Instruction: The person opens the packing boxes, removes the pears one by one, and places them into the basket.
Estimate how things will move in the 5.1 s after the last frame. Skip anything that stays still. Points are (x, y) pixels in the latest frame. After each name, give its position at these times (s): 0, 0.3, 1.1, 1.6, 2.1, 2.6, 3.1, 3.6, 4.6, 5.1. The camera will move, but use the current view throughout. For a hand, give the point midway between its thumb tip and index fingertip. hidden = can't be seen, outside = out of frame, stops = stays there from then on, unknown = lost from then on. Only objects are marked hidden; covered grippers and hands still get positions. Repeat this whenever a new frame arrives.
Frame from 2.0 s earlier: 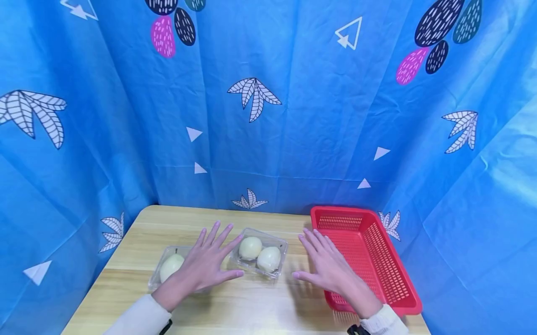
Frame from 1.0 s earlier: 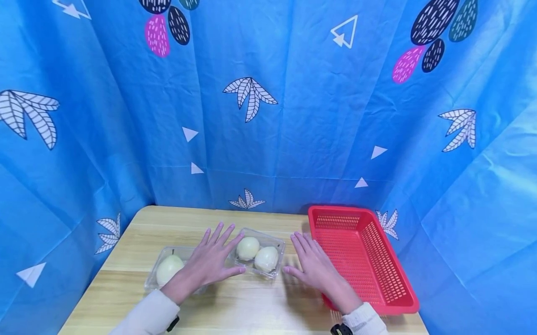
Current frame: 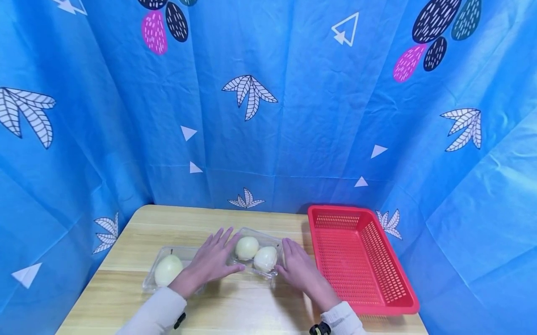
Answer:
left hand: (238, 250) (237, 250) (230, 247) (229, 246) (227, 252) (227, 254) (226, 258) (227, 261) (228, 265) (231, 272)
right hand: (276, 254) (276, 255) (276, 254) (277, 254) (279, 257) (279, 256) (281, 257) (281, 258) (286, 262) (288, 263)

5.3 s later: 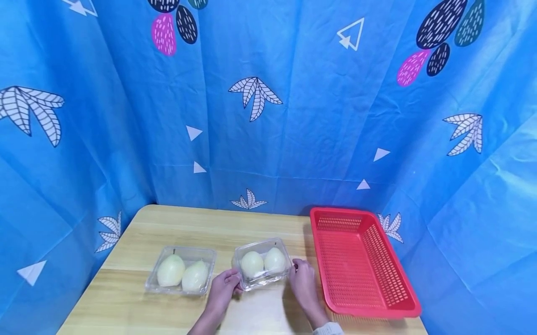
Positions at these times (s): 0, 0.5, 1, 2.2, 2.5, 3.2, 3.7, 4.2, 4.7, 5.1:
left hand: (235, 274) (238, 280) (240, 283) (247, 289) (249, 290) (251, 290) (253, 293) stops
right hand: (290, 266) (290, 264) (289, 264) (274, 271) (272, 274) (268, 279) stops

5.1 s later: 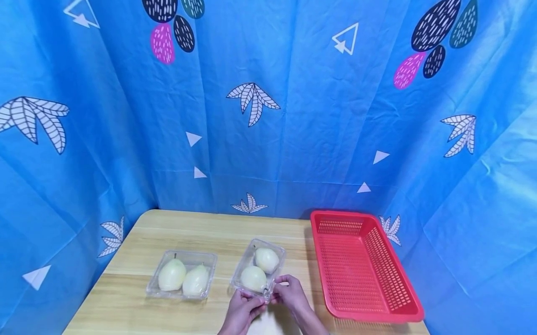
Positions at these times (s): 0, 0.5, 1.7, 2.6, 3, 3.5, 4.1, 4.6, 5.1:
right hand: (269, 287) (270, 287) (268, 290) (268, 291) (271, 288) (270, 289) (278, 278) (276, 272) (275, 274)

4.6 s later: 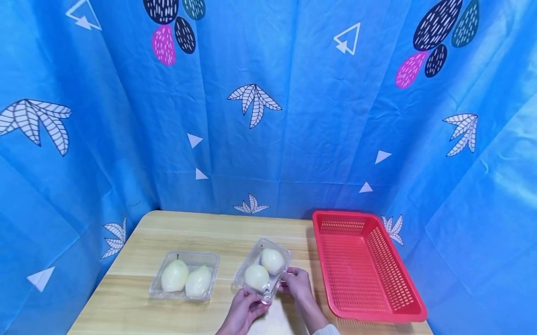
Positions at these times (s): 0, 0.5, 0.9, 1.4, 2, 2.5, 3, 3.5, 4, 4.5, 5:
left hand: (256, 297) (256, 297) (252, 292) (250, 290) (249, 289) (245, 287) (245, 283) stops
right hand: (279, 273) (277, 274) (275, 277) (284, 272) (283, 272) (277, 280) (274, 288) (265, 292) (259, 293) (265, 293) (273, 285)

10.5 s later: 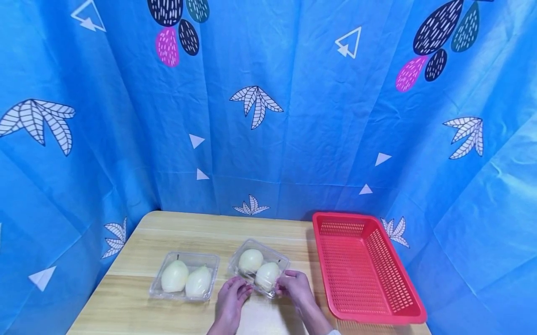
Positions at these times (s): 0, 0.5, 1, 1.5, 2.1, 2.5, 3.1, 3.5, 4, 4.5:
left hand: (240, 280) (241, 283) (238, 281) (241, 288) (242, 294) stops
right hand: (277, 279) (279, 275) (284, 269) (285, 260) (286, 247) (286, 243) (285, 246) (284, 248) (285, 251) (283, 257)

